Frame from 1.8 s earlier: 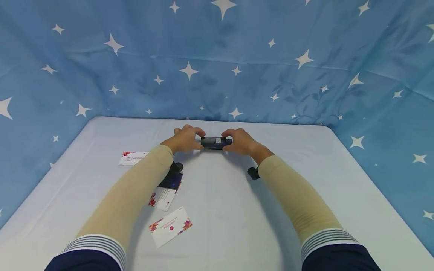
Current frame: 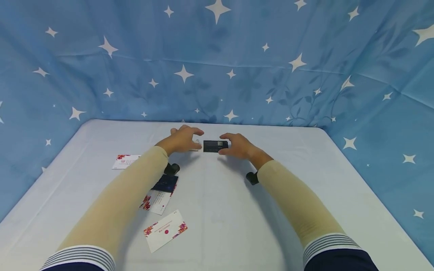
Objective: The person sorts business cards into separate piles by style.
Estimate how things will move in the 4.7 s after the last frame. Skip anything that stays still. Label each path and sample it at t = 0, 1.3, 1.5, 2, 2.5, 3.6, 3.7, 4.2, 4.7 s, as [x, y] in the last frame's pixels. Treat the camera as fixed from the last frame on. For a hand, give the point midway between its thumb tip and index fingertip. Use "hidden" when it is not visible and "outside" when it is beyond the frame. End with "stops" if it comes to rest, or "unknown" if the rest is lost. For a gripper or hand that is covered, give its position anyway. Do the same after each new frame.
dark navy business card: [165, 183] [160, 183] [165, 180] [192, 168] [218, 149] [219, 146] [219, 147] [217, 150] [217, 150]
left hand: [205, 141] [159, 179] [163, 176] [190, 165] [214, 149] [216, 145] [215, 145] [198, 152] [172, 181]
right hand: [222, 145] [172, 181] [177, 179] [204, 166] [226, 150] [228, 146] [227, 147] [215, 155] [186, 183]

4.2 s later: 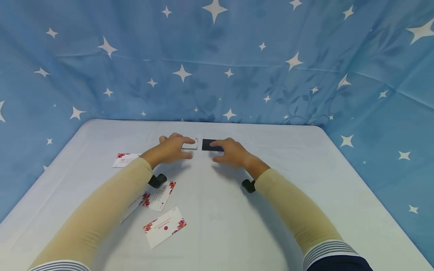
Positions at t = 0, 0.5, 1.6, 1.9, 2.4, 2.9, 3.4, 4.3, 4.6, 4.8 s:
white business card with red flowers: [159, 196] [159, 196] [170, 184] [168, 183] [168, 184] [174, 181] [212, 162] [240, 147] stops
left hand: [197, 150] [171, 178] [174, 181] [166, 186] [164, 184] [169, 181] [206, 164] [235, 148] stops
right hand: [214, 152] [185, 180] [187, 185] [184, 184] [184, 183] [189, 180] [224, 163] [255, 148] stops

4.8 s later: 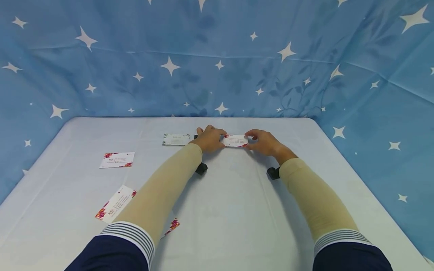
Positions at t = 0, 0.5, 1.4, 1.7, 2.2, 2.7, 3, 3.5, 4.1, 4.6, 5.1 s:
white floral business card with red dot: [172, 225] [172, 225] [172, 225] [172, 225] [172, 225] [153, 233] [158, 223] [160, 219] [164, 213] [186, 190] [213, 161]
left hand: [229, 140] [227, 140] [214, 148] [201, 165] [170, 205] [166, 223] [165, 216] [163, 211] [168, 204] [181, 187] [210, 159]
right hand: [248, 141] [245, 140] [230, 150] [210, 166] [182, 208] [180, 221] [183, 216] [180, 209] [185, 204] [203, 185] [229, 158]

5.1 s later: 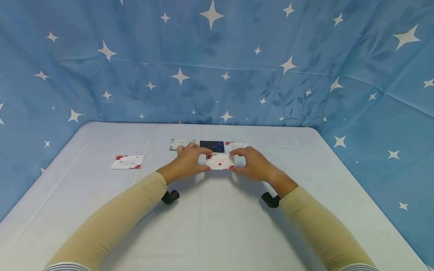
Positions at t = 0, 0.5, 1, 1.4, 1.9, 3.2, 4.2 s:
white floral business card with red dot: [220, 162] [235, 148] stops
left hand: [215, 163] [231, 148] [235, 146] [233, 146] [232, 146] [166, 170] [153, 178]
right hand: [234, 162] [248, 148] [250, 147] [249, 148] [248, 148] [187, 178] [159, 200]

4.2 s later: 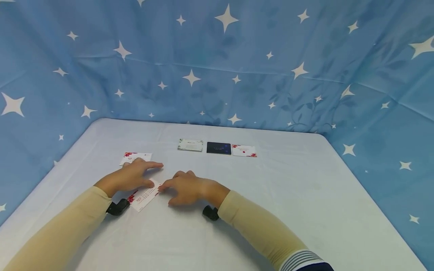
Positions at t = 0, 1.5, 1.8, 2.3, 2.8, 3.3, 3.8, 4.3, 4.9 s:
white business card with red flowers: [144, 195] [184, 175] [185, 175] [188, 172] [203, 166] [230, 155] [244, 149] stops
left hand: [161, 176] [179, 177] [181, 177] [183, 173] [197, 167] [225, 156] [239, 149] stops
right hand: [166, 199] [198, 177] [199, 176] [201, 173] [217, 167] [243, 156] [255, 150] stops

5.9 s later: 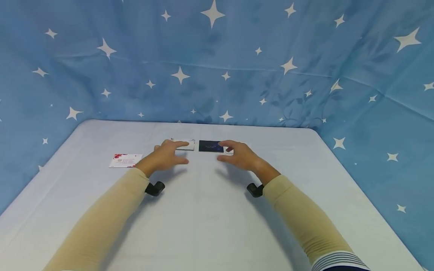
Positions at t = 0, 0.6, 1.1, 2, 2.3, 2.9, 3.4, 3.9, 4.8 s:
white business card with red flowers: [125, 160] [125, 160] [126, 160] [138, 161] [149, 162] [162, 158] [178, 157] [195, 154] [231, 143]
left hand: [191, 153] [141, 157] [121, 159] [134, 162] [145, 162] [153, 159] [168, 158] [187, 154] [225, 143]
right hand: [221, 151] [184, 163] [158, 162] [161, 162] [164, 161] [176, 157] [192, 156] [208, 155] [245, 143]

